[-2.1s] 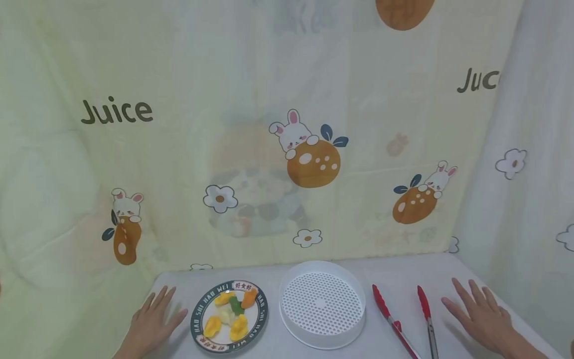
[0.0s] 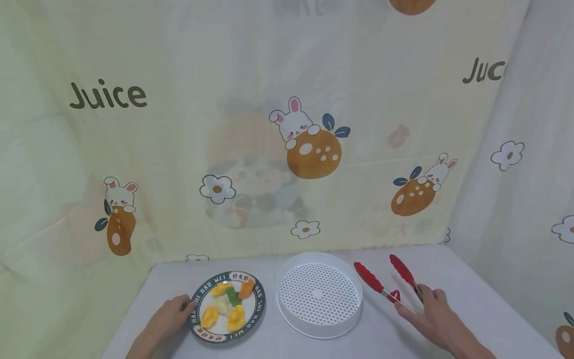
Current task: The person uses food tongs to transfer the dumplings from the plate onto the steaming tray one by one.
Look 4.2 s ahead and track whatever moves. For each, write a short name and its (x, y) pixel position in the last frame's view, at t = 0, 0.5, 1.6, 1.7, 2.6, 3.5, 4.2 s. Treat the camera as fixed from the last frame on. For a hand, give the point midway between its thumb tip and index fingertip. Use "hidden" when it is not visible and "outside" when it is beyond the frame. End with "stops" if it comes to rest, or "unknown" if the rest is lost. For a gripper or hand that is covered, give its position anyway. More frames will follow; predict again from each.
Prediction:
red-tipped metal tongs: (404, 295) (387, 292) (338, 292) (336, 292) (299, 297) (271, 330) (271, 328)
right hand: (412, 296) (392, 291) (345, 290) (342, 290) (308, 296) (279, 331) (279, 330)

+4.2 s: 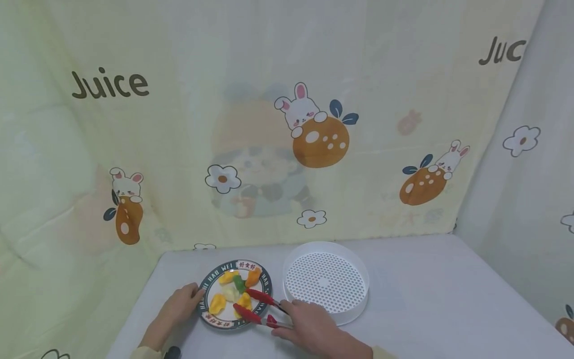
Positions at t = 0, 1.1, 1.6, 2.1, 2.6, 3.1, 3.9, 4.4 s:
red-tipped metal tongs: (278, 316) (280, 309) (290, 305) (315, 289) (341, 293) (342, 293) (320, 276) (296, 276)
yellow dumpling: (243, 303) (243, 302) (250, 295) (275, 274) (307, 282) stops
right hand: (285, 318) (289, 313) (297, 306) (323, 291) (349, 295) (350, 296) (328, 274) (305, 274)

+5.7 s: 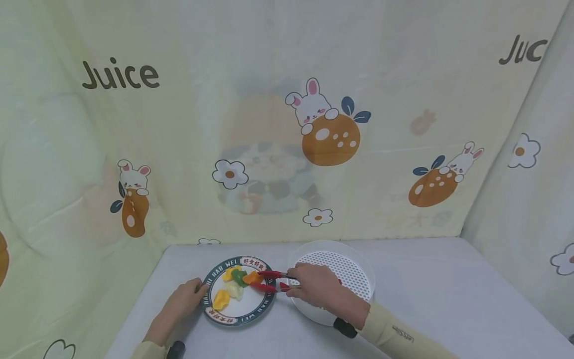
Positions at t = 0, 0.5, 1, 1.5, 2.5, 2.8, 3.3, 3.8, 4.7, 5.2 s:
red-tipped metal tongs: (284, 282) (288, 283) (301, 283) (319, 285) (360, 279) (362, 281) (359, 270) (333, 265) (270, 303) (266, 303)
orange dumpling: (253, 278) (252, 277) (262, 272) (281, 269) (328, 263) (330, 267) stops
right hand: (298, 284) (300, 284) (312, 286) (331, 286) (371, 284) (373, 287) (368, 272) (342, 266) (282, 302) (276, 302)

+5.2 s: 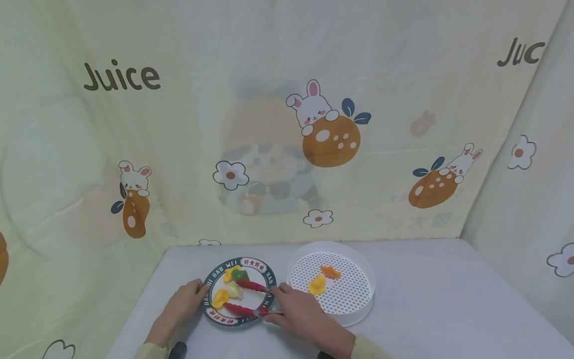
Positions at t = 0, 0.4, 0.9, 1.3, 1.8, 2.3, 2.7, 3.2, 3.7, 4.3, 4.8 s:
red-tipped metal tongs: (266, 303) (264, 300) (266, 298) (272, 294) (291, 293) (318, 285) (333, 276) (333, 268) (334, 267) (314, 261) (287, 277)
pale white dumpling: (233, 290) (232, 292) (229, 288) (234, 285) (253, 282) (282, 270) (299, 262) (305, 263) stops
right hand: (276, 302) (276, 301) (277, 300) (282, 297) (302, 295) (327, 287) (343, 279) (345, 273) (345, 272) (325, 261) (297, 275)

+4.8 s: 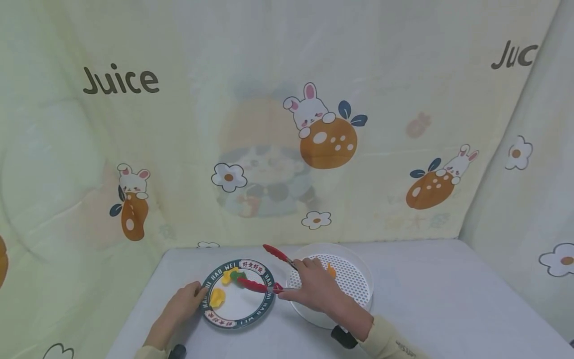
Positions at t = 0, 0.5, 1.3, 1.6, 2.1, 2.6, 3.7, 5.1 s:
red-tipped metal tongs: (285, 278) (270, 287) (267, 288) (269, 289) (288, 288) (315, 285) (326, 285) (269, 278)
green dumpling: (238, 277) (238, 277) (239, 280) (238, 277) (255, 273) (280, 268) (298, 280) hidden
right hand: (295, 276) (281, 287) (280, 291) (282, 292) (300, 291) (327, 288) (339, 289) (280, 276)

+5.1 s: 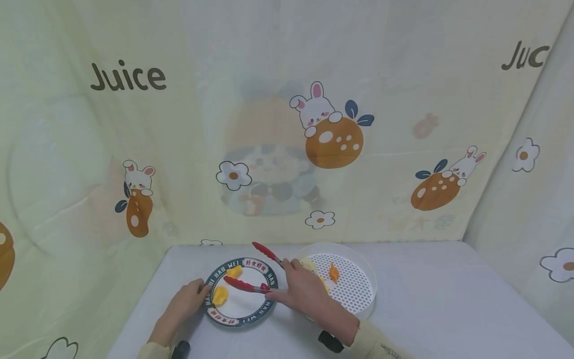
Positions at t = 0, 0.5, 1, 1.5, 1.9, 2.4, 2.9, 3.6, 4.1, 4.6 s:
red-tipped metal tongs: (273, 277) (259, 284) (260, 284) (266, 282) (283, 283) (313, 285) (336, 287) (338, 291) (336, 281) (310, 282)
yellow dumpling: (233, 273) (233, 273) (234, 272) (238, 268) (252, 266) (278, 266) (304, 269) (312, 279) stops
right hand: (284, 275) (272, 287) (272, 287) (279, 285) (295, 284) (324, 287) (347, 290) (349, 292) (345, 282) (320, 281)

